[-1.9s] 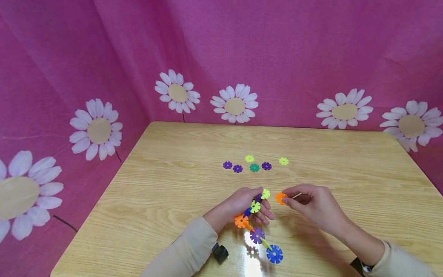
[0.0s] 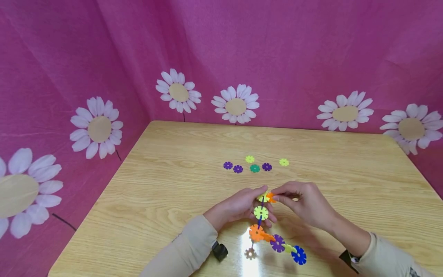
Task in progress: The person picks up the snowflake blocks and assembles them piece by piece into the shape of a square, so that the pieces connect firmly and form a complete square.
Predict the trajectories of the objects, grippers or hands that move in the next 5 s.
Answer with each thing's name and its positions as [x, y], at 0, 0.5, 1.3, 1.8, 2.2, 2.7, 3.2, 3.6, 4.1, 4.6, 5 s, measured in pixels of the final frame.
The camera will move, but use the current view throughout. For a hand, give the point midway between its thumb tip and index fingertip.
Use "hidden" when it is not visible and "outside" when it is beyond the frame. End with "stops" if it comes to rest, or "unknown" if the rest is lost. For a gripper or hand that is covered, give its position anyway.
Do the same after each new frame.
multicolored snowflake block chain: [262, 233] [262, 235] [255, 233] [255, 231] [255, 230] stops
yellow-green snowflake block: [284, 162] [284, 162] [284, 162] [284, 162] [284, 162] [283, 162] [284, 161] [281, 167] [279, 173] [278, 183] [276, 191]
right hand: [274, 194] [273, 186] [281, 187] [291, 168] [287, 161] [284, 161] [285, 160] [283, 164] [282, 168] [281, 178] [279, 186]

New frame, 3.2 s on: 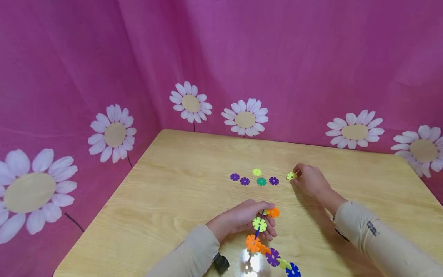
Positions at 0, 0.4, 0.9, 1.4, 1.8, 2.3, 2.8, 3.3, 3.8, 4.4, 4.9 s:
multicolored snowflake block chain: [259, 243] [260, 243] [259, 243] [259, 241] [259, 242] [260, 241] [262, 244] [262, 246] [265, 245] [275, 251] [275, 249]
yellow-green snowflake block: [291, 176] [289, 181] [287, 187] [285, 197] [284, 206] [282, 210] [280, 211] [278, 209] [279, 208] [278, 214] [275, 212]
right hand: [292, 175] [291, 178] [289, 183] [288, 193] [286, 201] [286, 202] [284, 207] [282, 206] [282, 204] [279, 206] [276, 199]

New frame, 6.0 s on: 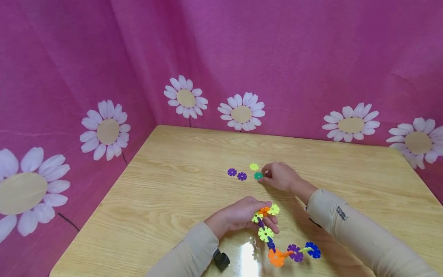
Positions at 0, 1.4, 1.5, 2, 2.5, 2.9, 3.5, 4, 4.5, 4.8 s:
green snowflake block: [259, 176] [265, 181] [267, 182] [273, 189] [280, 198] [282, 200] [283, 201] [280, 205] stops
right hand: [261, 175] [267, 178] [270, 179] [276, 185] [284, 194] [285, 196] [286, 197] [283, 201] stops

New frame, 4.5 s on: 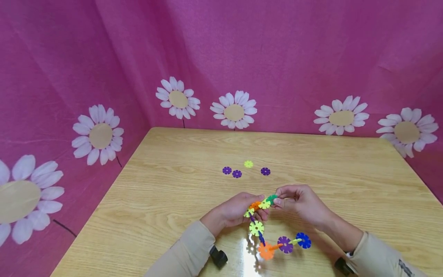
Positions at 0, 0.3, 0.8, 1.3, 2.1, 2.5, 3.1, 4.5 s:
multicolored snowflake block chain: [263, 238] [262, 237] [264, 242] [254, 245] [252, 245] [254, 245] [253, 245] [255, 241]
orange snowflake block: [255, 205] [256, 205] [255, 211] [247, 212] stops
yellow-green snowflake block: [264, 204] [265, 203] [263, 208] [255, 208] stops
green snowflake block: [272, 199] [272, 198] [270, 202] [262, 203] stops
purple snowflake block: [265, 171] [265, 171] [265, 171] [265, 171] [265, 171] [265, 171] [264, 172] [268, 183]
right hand: [274, 197] [274, 195] [273, 199] [267, 196] [269, 175] [269, 170] [268, 171] [272, 179]

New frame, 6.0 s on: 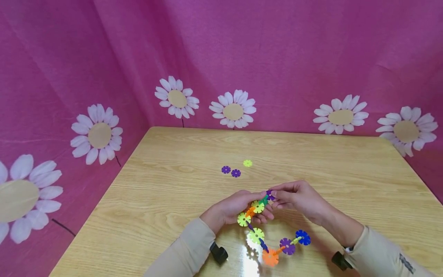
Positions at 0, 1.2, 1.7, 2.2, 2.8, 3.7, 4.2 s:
multicolored snowflake block chain: [263, 243] [281, 238] [282, 238] [278, 237] stops
orange snowflake block: [250, 212] [259, 224] [260, 224] [257, 222] stops
purple snowflake block: [271, 195] [262, 196] [262, 196] [259, 195] stops
yellow-green snowflake block: [248, 163] [248, 163] [248, 163] [248, 163] [247, 162] [250, 163] [256, 167]
left hand: [271, 200] [265, 199] [265, 198] [262, 197] stops
right hand: [272, 190] [262, 184] [260, 180] [258, 167] [247, 162] [251, 161] [259, 164]

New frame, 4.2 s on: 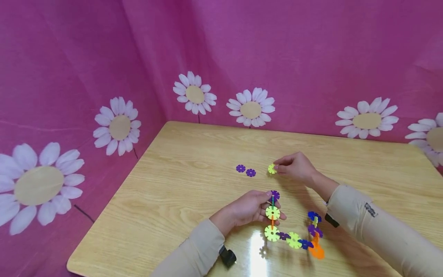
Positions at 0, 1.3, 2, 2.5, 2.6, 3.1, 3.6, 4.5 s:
orange snowflake block: [273, 223] [272, 224] [273, 225] [275, 222] [274, 223] [277, 227] [275, 231] [269, 231]
yellow-green snowflake block: [273, 212] [273, 213] [273, 214] [274, 214] [273, 214] [275, 217] [273, 221] [267, 221]
green snowflake block: [273, 202] [272, 202] [274, 203] [273, 203] [271, 204] [274, 206] [271, 210] [266, 209]
purple snowflake block: [275, 195] [275, 197] [275, 197] [274, 198] [273, 198] [275, 200] [273, 205] [269, 206]
yellow-green snowflake block: [272, 168] [285, 190] [285, 196] [283, 199] [282, 199] [282, 199] [280, 201] [277, 203]
right hand: [275, 165] [287, 185] [288, 194] [286, 198] [286, 199] [286, 199] [283, 200] [280, 182]

